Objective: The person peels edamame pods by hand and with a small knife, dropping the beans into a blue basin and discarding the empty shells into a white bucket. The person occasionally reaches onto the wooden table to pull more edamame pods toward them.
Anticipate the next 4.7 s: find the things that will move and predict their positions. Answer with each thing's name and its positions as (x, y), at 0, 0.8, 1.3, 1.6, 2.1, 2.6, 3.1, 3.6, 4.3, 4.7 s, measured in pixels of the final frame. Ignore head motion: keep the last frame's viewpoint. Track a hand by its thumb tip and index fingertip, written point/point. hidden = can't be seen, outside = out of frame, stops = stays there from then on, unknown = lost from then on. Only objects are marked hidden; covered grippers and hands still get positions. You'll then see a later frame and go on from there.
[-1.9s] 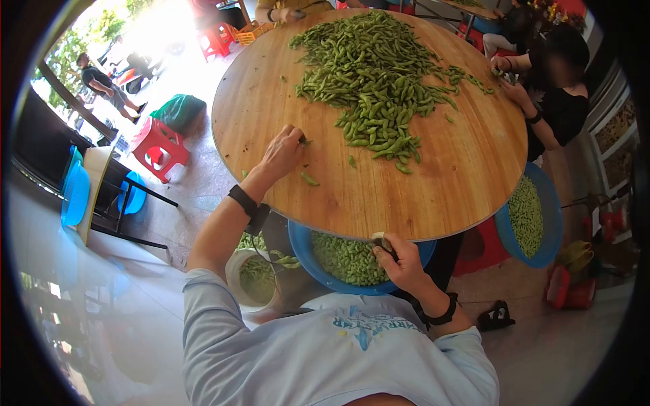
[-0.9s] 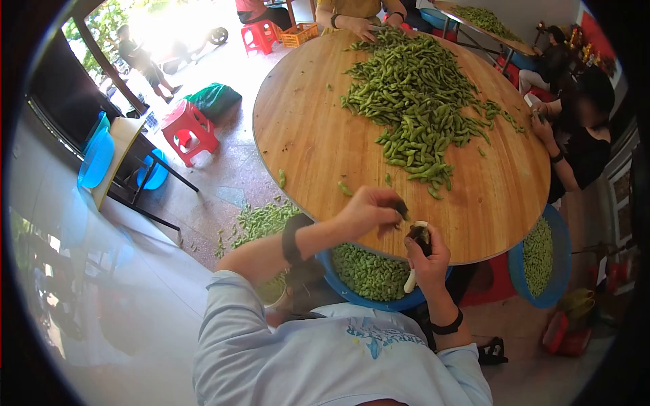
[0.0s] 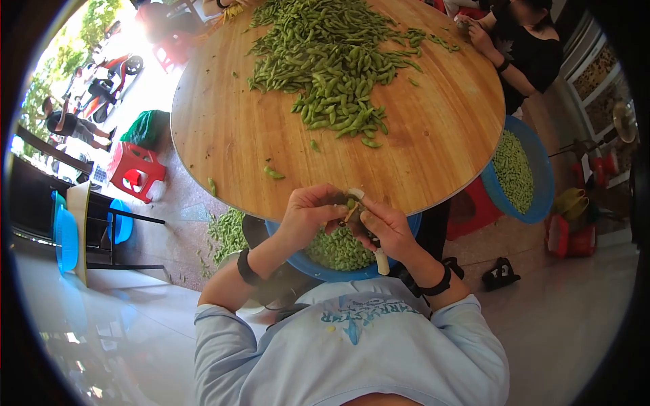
small knife with cream handle: (378, 252) (378, 250) (377, 228) (369, 231) (375, 227) (365, 241) (382, 259) (370, 254) (368, 249) hidden
small bunch of edamame pods: (350, 211) (351, 217) (358, 222) (355, 227) (352, 224) hidden hidden hidden hidden hidden
green edamame pod: (273, 173) (273, 173) (273, 173) (273, 173) (273, 173) (291, 176) (310, 180) (333, 184) (347, 208) (350, 212)
left hand: (342, 209)/(346, 202) (340, 214)/(346, 206) (347, 216)/(352, 214) (351, 227)/(356, 229) (341, 221)/(342, 217) (245, 169)/(242, 163) (308, 155)/(305, 146) (326, 193)/(329, 189) (339, 201)/(340, 198) (343, 202)/(346, 205)
right hand: (365, 215)/(348, 197) (359, 222)/(341, 209) (362, 227)/(362, 211) (361, 232)/(358, 220) (366, 231)/(364, 220) (357, 246)/(354, 235) (364, 236)/(353, 223) (359, 213)/(348, 193) (357, 214)/(343, 196) (358, 216)/(351, 198)

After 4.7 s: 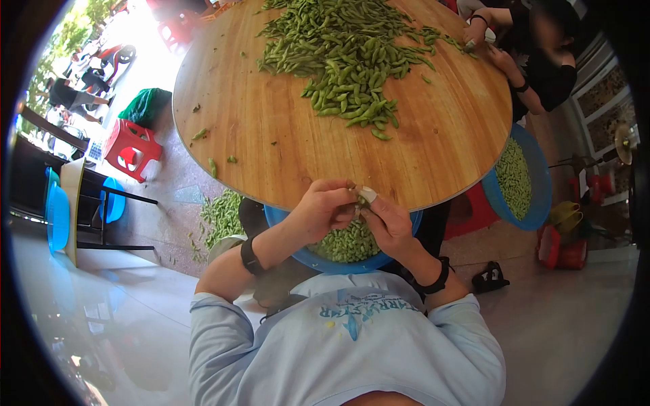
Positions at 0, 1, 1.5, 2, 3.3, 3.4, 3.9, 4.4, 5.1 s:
small knife with cream handle: hidden hidden hidden (390, 222) (399, 231) (400, 231) (403, 226) (406, 227) (375, 226)
green edamame pod: (359, 203) (373, 213) (374, 226) hidden hidden hidden hidden hidden hidden
handful of edamame pods: hidden hidden hidden hidden hidden hidden hidden (324, 103) (354, 167)
left hand: (353, 192)/(356, 196) (369, 216)/(364, 220) (371, 225)/(370, 231) (316, 134)/(304, 132) (204, 129)/(181, 117) (176, 159)/(181, 146) (305, 106)/(307, 98) (323, 107)/(318, 102) (347, 174)/(347, 170)
right hand: (367, 208)/(363, 189) (380, 222)/(382, 207) (379, 230)/(382, 217) (383, 224)/(379, 210) (390, 195)/(388, 188) (392, 195)/(389, 188) (395, 196)/(389, 187) (398, 189)/(385, 178) (368, 179)/(352, 166)

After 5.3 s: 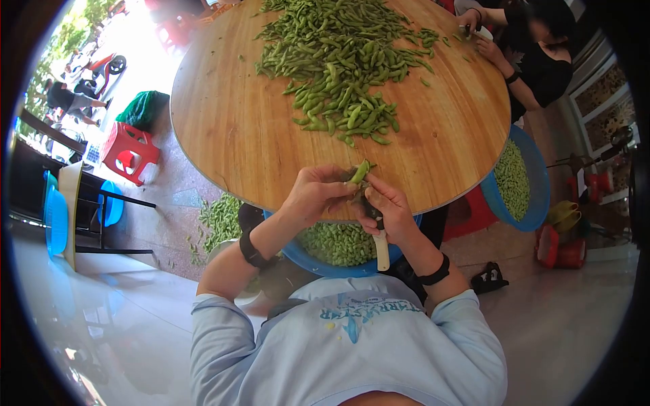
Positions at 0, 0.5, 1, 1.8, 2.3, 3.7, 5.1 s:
small knife with cream handle: (379, 234) (390, 239) (396, 250) (401, 263) (404, 271) (391, 257) (387, 255)
handful of edamame pods: (357, 176) (367, 189) (370, 197) (372, 223) (372, 236) (366, 229) (374, 210)
left hand: (351, 185)/(351, 182) (352, 196)/(351, 191) (354, 213)/(355, 199) (361, 225)/(366, 224) (357, 236)/(371, 223) (357, 236)/(360, 226) (362, 226)/(363, 218)
right hand: (370, 189)/(353, 173) (376, 198)/(361, 194) (381, 203)/(368, 203) (379, 233)/(369, 224) (384, 245)/(373, 239) (377, 229)/(375, 220) (374, 219)/(366, 211)

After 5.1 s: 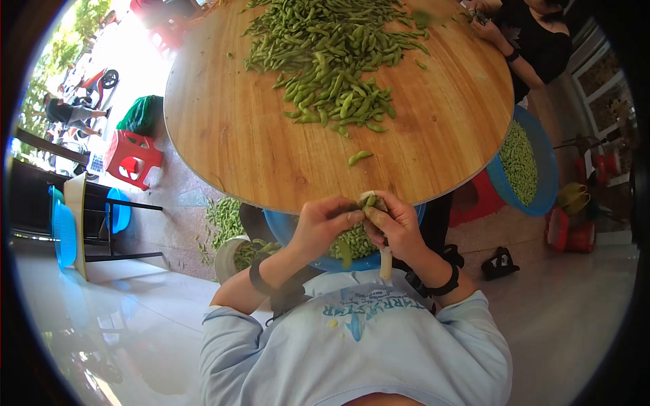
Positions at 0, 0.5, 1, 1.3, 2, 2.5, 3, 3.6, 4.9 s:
small knife with cream handle: (385, 250) (393, 260) (390, 261) (393, 259) (396, 263) (389, 261) (385, 223) (385, 261) (396, 259)
handful of edamame pods: (370, 203) (365, 213) (364, 212) (365, 210) (367, 208) (368, 206) (368, 223) (357, 225) (366, 208)
left hand: (358, 220)/(359, 212) (355, 222)/(356, 218) (354, 217)/(354, 211) (355, 217)/(353, 210) (353, 220)/(355, 212) (354, 213)/(354, 214) (365, 242)/(358, 238) (351, 233)/(357, 222) (355, 217)/(355, 216)
right hand: (370, 212)/(361, 205) (381, 217)/(362, 201) (377, 222)/(356, 207) (378, 219)/(361, 208) (380, 213)/(366, 211) (371, 222)/(361, 204) (375, 222)/(371, 207) (367, 230)/(365, 226) (383, 217)/(364, 200)

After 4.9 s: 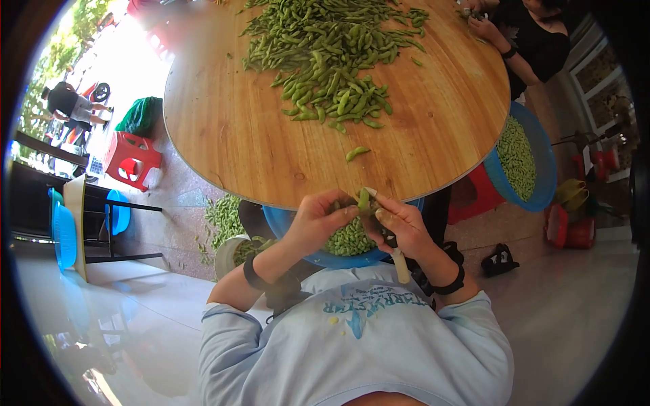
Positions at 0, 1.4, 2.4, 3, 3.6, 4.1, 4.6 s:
small knife with cream handle: (395, 252) (390, 234) (375, 235) (402, 237) (388, 246) (389, 246) (389, 251)
green edamame pod: (357, 152) (357, 152) (357, 152) (370, 170) (367, 192) (370, 203) (363, 207)
left hand: (353, 211)/(354, 210) (355, 201)/(358, 205) (244, 186)/(245, 174) (368, 174)/(367, 172) (357, 192)/(362, 192) (362, 204)/(364, 202) (360, 214)/(364, 198)
right hand: (381, 210)/(361, 194) (372, 205)/(368, 199) (368, 247)/(360, 235) (396, 196)/(386, 175) (376, 207)/(364, 185) (375, 211)/(369, 197) (378, 204)/(368, 208)

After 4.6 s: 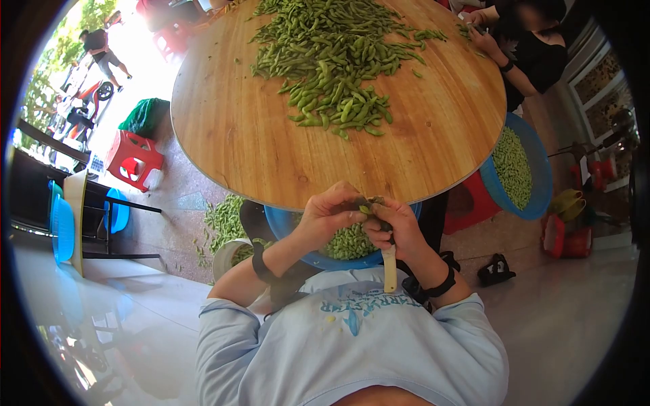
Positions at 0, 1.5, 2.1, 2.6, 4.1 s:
small knife with cream handle: (388, 250) (382, 228) (391, 240) (382, 241) (379, 245)
few edamame pods: hidden hidden (298, 114) (359, 183) (359, 195)
left hand: (360, 214)/(365, 199) (307, 227)/(306, 224) (301, 131)/(303, 122) (351, 196)/(354, 192) (350, 201)/(348, 188)
right hand: (378, 205)/(368, 209) (370, 234)/(370, 219) (378, 210)/(368, 194) (376, 196)/(358, 179) (370, 201)/(356, 198)

